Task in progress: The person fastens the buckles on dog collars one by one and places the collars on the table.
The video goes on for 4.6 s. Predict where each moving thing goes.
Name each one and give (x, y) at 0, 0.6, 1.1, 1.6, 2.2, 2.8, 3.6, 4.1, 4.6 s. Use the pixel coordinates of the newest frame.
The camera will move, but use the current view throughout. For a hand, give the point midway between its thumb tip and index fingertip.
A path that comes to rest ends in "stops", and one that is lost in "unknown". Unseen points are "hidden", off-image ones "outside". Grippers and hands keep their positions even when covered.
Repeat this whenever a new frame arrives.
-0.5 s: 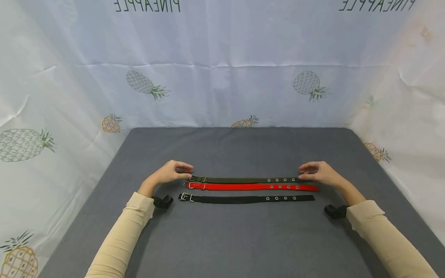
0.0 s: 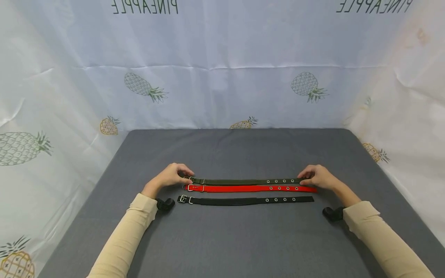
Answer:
olive green dog collar: (247, 182) (246, 179) (246, 178) (246, 171) (246, 170) (245, 154) (242, 169) (242, 181) (242, 192)
left hand: (192, 181) (192, 179) (190, 178) (187, 168) (187, 164) (184, 153) (197, 153) (208, 152) (219, 152)
right hand: (300, 183) (301, 182) (300, 179) (301, 173) (305, 167) (305, 157) (289, 147) (274, 147) (262, 149)

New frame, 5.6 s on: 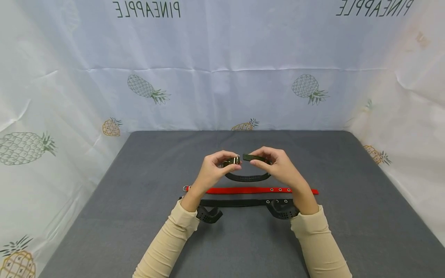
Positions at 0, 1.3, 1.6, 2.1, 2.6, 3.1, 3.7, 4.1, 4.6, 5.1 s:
olive green dog collar: (247, 179) (245, 179) (243, 183) (247, 184) (244, 181) (244, 188) stops
right hand: (251, 162) (245, 164) (240, 166) (244, 162) (244, 163) (241, 162) stops

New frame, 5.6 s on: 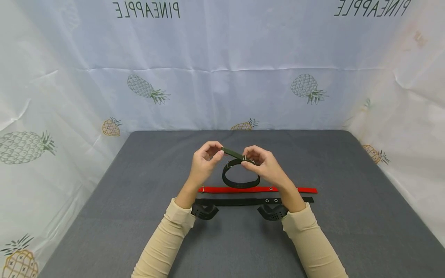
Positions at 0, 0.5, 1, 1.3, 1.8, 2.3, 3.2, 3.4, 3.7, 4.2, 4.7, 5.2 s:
olive green dog collar: (241, 185) (241, 183) (243, 184) (242, 185) (240, 187) (238, 187) (236, 185) (235, 184) (236, 180) stops
left hand: (223, 152) (216, 147) (219, 148) (227, 152) (239, 163) (240, 163) (240, 167) (239, 165) (238, 161) (237, 159) (239, 162) (240, 165)
right hand: (242, 162) (243, 160) (244, 157) (244, 156) (242, 158) (241, 158) (243, 158) (243, 156) (247, 152) (249, 152) (248, 153) (247, 159)

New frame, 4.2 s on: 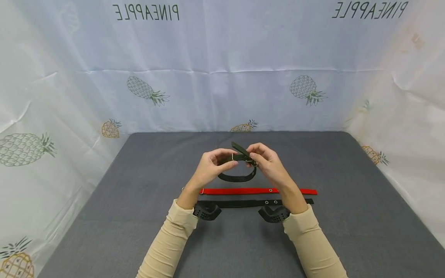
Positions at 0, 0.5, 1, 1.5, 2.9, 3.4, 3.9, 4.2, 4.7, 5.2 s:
olive green dog collar: (235, 179) (234, 180) (233, 179) (234, 178) (233, 183) (234, 181) (235, 179) (232, 177) (231, 175) (229, 169)
left hand: (237, 160) (239, 163) (240, 166) (240, 168) (239, 165) (239, 164) (240, 165) (236, 161) (230, 154) (221, 149)
right hand: (249, 153) (247, 154) (247, 159) (248, 164) (245, 163) (246, 166) (246, 167) (246, 160) stops

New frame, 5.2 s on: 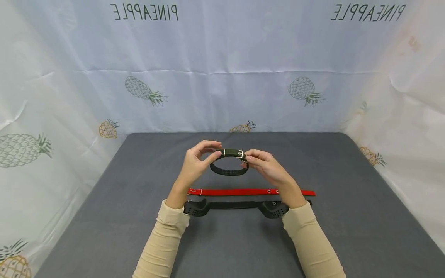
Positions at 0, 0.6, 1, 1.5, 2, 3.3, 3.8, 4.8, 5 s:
olive green dog collar: (228, 172) (224, 162) (220, 153) (216, 150) (213, 148) stops
left hand: (220, 151) (207, 145) (203, 143) (202, 142) (198, 141) (199, 142) (198, 139) (196, 166) (195, 172)
right hand: (243, 159) (234, 155) (228, 153) (222, 153) (216, 158) (209, 165) (223, 157) (277, 170) (285, 174)

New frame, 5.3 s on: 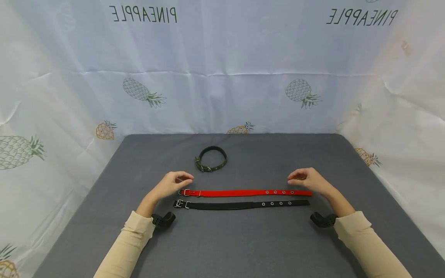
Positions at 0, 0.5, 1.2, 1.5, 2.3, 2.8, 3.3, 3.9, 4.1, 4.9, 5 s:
red dog collar: (245, 193) (244, 193) (244, 190) (242, 185) (242, 172) (241, 164) (241, 167) (243, 172) (243, 175) (239, 185) (239, 186)
left hand: (191, 183) (191, 196) (189, 194) (186, 188) (181, 173) (184, 166) (195, 161) (210, 155) (214, 155) (227, 155) (228, 155)
right hand: (290, 184) (295, 194) (294, 192) (291, 187) (293, 173) (292, 163) (283, 155) (270, 154) (266, 155) (249, 161) (248, 162)

